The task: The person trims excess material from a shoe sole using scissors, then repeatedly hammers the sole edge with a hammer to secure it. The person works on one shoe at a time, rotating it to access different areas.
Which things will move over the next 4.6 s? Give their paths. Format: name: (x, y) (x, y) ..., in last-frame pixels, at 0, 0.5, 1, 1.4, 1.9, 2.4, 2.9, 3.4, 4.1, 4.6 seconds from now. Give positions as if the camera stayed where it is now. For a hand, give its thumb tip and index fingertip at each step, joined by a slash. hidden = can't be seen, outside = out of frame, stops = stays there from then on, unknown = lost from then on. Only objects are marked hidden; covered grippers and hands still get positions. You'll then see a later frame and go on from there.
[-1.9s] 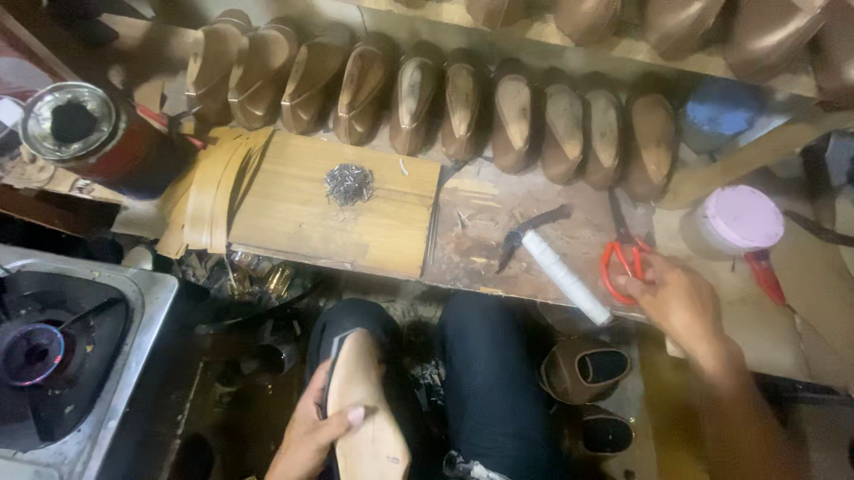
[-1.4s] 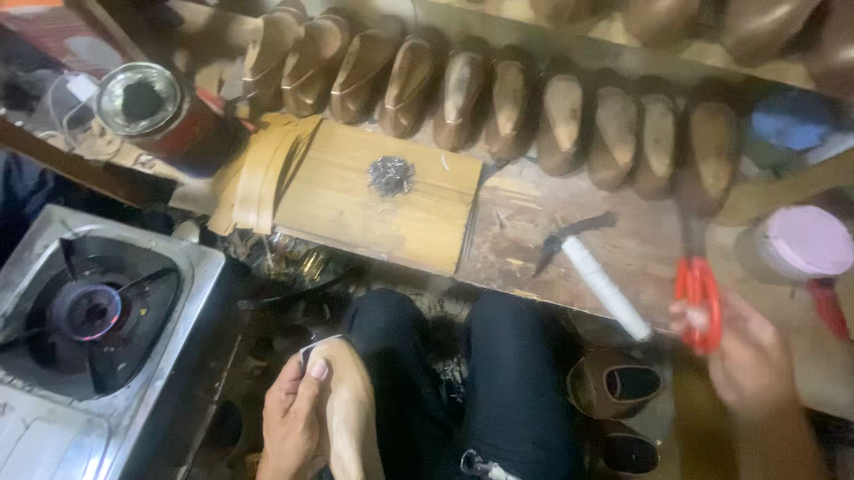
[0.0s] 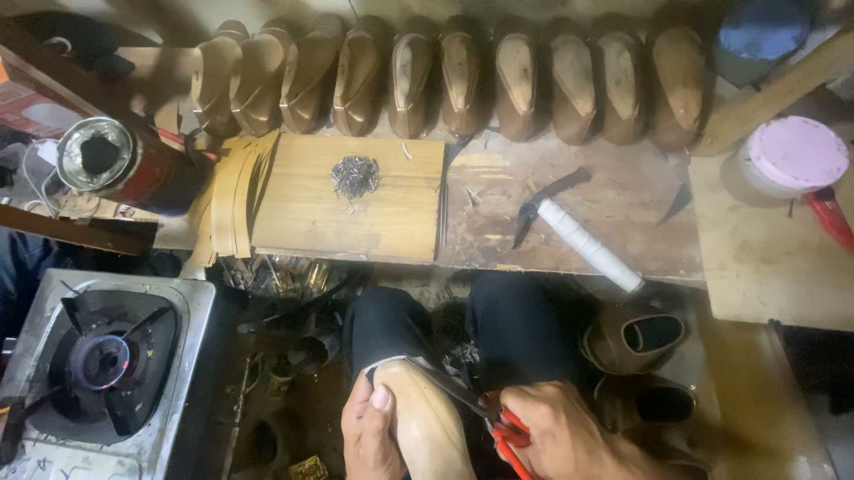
red-handled scissors: (487, 413) (489, 349) (545, 320) (487, 386) (487, 399) (503, 421) (492, 417) (508, 401) (564, 359) (491, 409)
wooden shoe last with sole: (424, 429) (463, 425) (384, 399) (304, 388) (315, 400) (311, 421) (328, 421) (333, 417) (428, 379) (406, 448)
left hand: (380, 391)/(392, 354) (434, 376)/(454, 347) (461, 402)/(459, 356) (404, 392)/(378, 352) (417, 414)/(400, 370) (417, 440)/(407, 396) (427, 445)/(413, 397) (427, 446)/(409, 396) (340, 390)/(347, 367) (399, 409)/(407, 379)
right hand: (500, 434)/(519, 424) (470, 392)/(485, 364) (515, 328)/(493, 320) (487, 421)/(489, 391) (493, 429)/(492, 386) (516, 446)/(534, 425) (494, 438)/(502, 410) (498, 414)/(530, 414) (555, 371)/(533, 380) (491, 437)/(494, 399)

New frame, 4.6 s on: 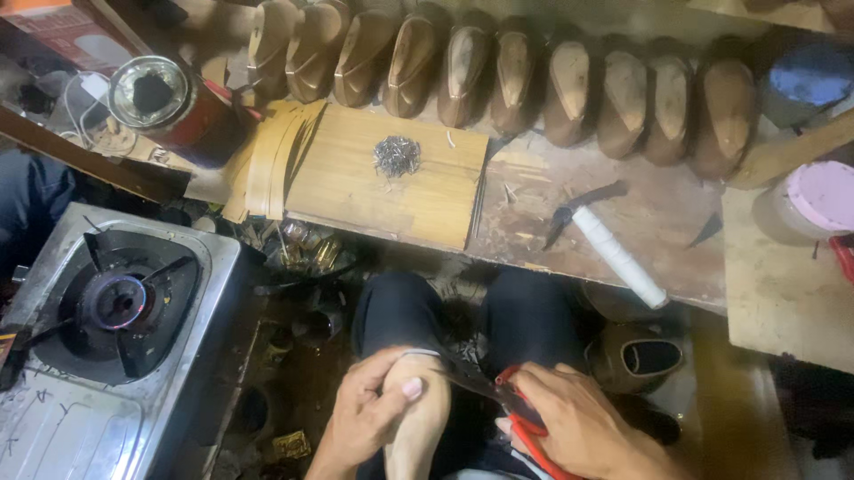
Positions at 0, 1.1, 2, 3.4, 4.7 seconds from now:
red-handled scissors: (507, 400) (599, 310) (674, 231) stops
wooden shoe last with sole: (416, 427) (438, 430) (492, 393) (64, 267) (425, 316)
left hand: (414, 388)/(423, 361) (449, 403)/(458, 378) (473, 379)/(464, 338) (71, 291)/(55, 312) (433, 387)/(415, 361)
right hand: (502, 427)/(509, 391) (581, 333)/(616, 312) (493, 371)/(486, 363) (495, 344)/(496, 331) (415, 383)/(452, 287)

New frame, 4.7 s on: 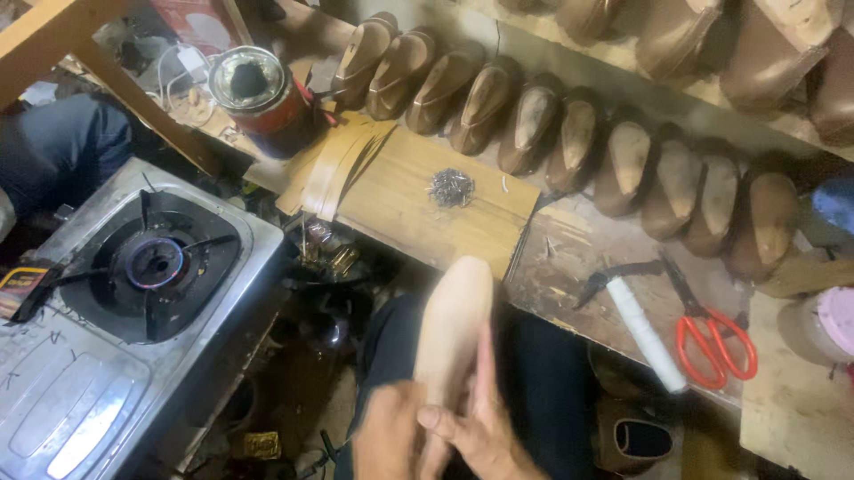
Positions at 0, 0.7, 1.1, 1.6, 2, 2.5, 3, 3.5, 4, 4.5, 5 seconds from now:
wooden shoe last with sole: (448, 347) (477, 368) (502, 379) (502, 379) (502, 379) (502, 379) (496, 373) (495, 370) (500, 381) (486, 405) (478, 439)
bronze leather shoe upper: outside outside (357, 320) (457, 384) (472, 384) (474, 375) (470, 363) (469, 362) (472, 371) (461, 396) (454, 421)
left hand: (447, 420)/(434, 390) (105, 345)/(70, 317) (406, 423)/(390, 413) (375, 374)/(384, 356) (399, 371)/(409, 372) (408, 358)/(409, 363) (402, 346)/(398, 350) (405, 342)/(401, 349) (401, 355)/(398, 357) (369, 388)/(368, 392) (364, 400)/(360, 404)
right hand: (430, 412)/(479, 324) (502, 388)/(491, 339) (452, 435)/(461, 365) (561, 440)/(558, 395) (570, 429)/(567, 374) (564, 412)/(564, 371) (558, 407)/(569, 376) (557, 408)/(566, 377) (569, 416)/(574, 383) (579, 445)/(577, 395) outside/(563, 455)

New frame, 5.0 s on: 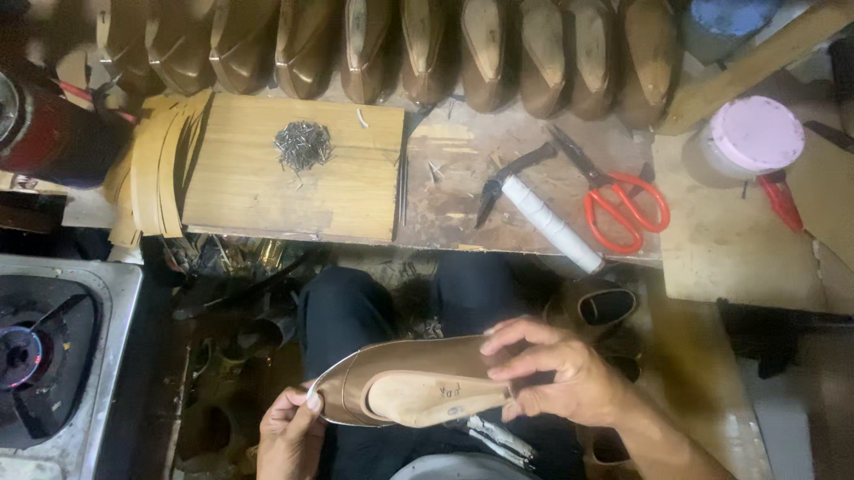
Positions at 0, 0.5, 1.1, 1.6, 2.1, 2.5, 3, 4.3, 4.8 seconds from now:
wooden shoe last with sole: (420, 393) (438, 319) (420, 353) (400, 403) (382, 386) (404, 392) (416, 395) (450, 443) (439, 435)
bronze leather shoe upper: (398, 383) (419, 335) (414, 365) (403, 399) (383, 383) (407, 388) (420, 391) (462, 419) (460, 410)
white-handled lasting pliers: (494, 437) (494, 437) (494, 437) (494, 437) (488, 425) (546, 368) (559, 363) (516, 422) (504, 405)
left hand: (314, 393)/(311, 398) (338, 364)/(343, 368) (364, 414)/(358, 403) (370, 369)/(377, 344) (346, 326)/(357, 317) (383, 338)/(387, 327) (409, 345)/(405, 323) (470, 414)/(458, 374) (461, 413)/(451, 373)
right hand: (514, 419)/(494, 382) (507, 312)/(518, 287) (422, 402)/(415, 375) (421, 394)/(415, 338) (492, 442)/(480, 395) (546, 426)/(517, 365) (575, 408)/(581, 307) (533, 442)/(539, 453) (511, 424)/(542, 440)

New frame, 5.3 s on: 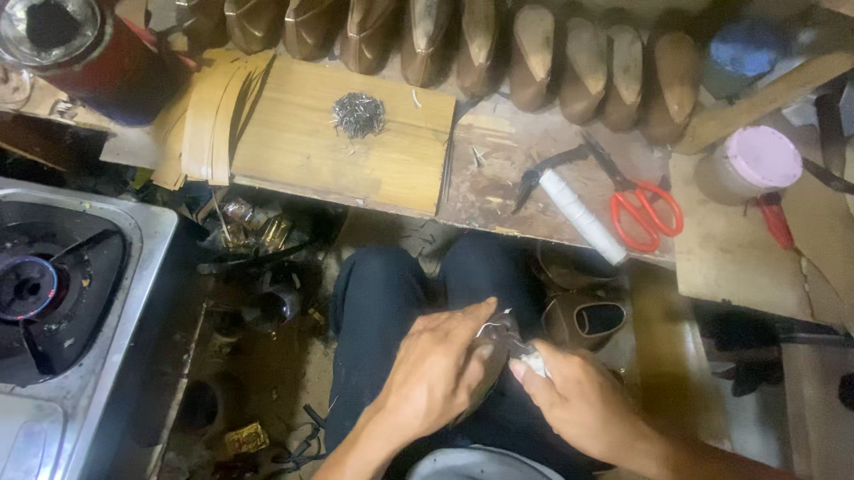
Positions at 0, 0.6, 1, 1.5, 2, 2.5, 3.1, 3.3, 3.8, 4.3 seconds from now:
wooden shoe last with sole: (478, 380) (482, 383) (489, 384) (465, 383) (462, 384) (454, 370) (435, 343) (431, 331) (416, 331) (413, 340)
bronze leather shoe upper: (483, 363) (487, 367) (487, 376) (466, 377) (461, 380) (454, 370) (433, 343) (431, 331) (403, 339) (401, 344)
white-handled lasting pliers: (526, 355) (521, 354) (541, 364) (494, 358) (474, 351) (514, 357) (486, 435) stops
left hand: (485, 351)/(489, 304) (474, 339)/(490, 309) (481, 349)/(500, 315) (456, 327)/(457, 320) (435, 354)/(452, 305) (425, 341)/(438, 295) (398, 311)/(388, 265) (369, 299)/(341, 240) (355, 324)/(361, 297) (354, 337)/(360, 312)
right hand: (513, 365)/(528, 375) (512, 366)/(524, 370) (533, 382)/(547, 393) (493, 376)/(506, 385) (473, 358)/(483, 361) (475, 368)/(473, 361) (531, 381)/(529, 358) (532, 363)/(491, 340) (473, 393)/(489, 342) (475, 394)/(487, 358)

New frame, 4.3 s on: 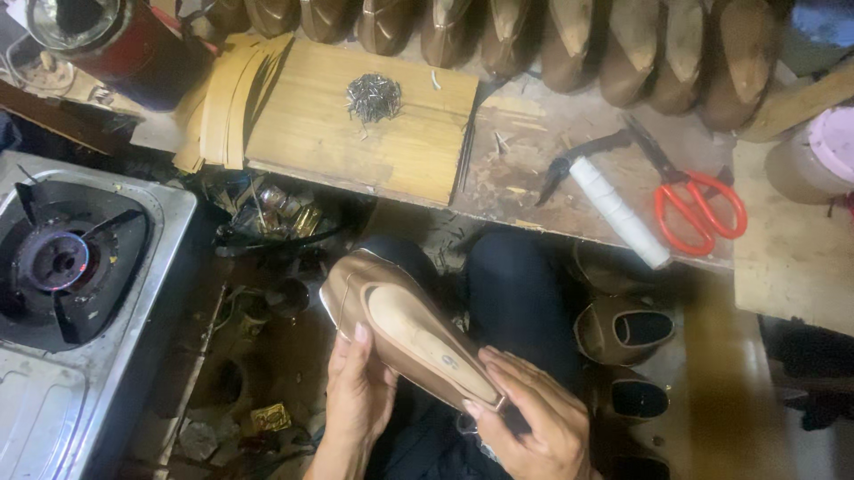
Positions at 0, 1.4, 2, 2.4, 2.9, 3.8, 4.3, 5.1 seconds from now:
wooden shoe last with sole: (416, 336) (449, 444) (457, 452) (469, 399) (469, 275) (431, 315) (421, 302) (424, 319)
bronze leather shoe upper: (403, 340) (443, 404) (451, 408) (449, 373) (459, 277) (443, 306) (435, 293) (443, 308)
white-handled lasting pliers: (480, 440) hidden hidden hidden (510, 433) (548, 315) (521, 296) (558, 313)
left hand: (358, 329)/(368, 304) (391, 395)/(394, 404) (390, 392)/(509, 407) (386, 349)/(459, 339) (502, 315)/(476, 273) (493, 323)/(481, 306) (486, 305)/(478, 287) (503, 330)/(494, 308)
right hand: (478, 401)/(493, 362) (499, 395)/(500, 397) (499, 397)/(478, 387) (535, 408)/(519, 369) (529, 453)/(518, 427) (539, 325)/(538, 326) (516, 305)/(516, 283) (555, 316)/(548, 320)

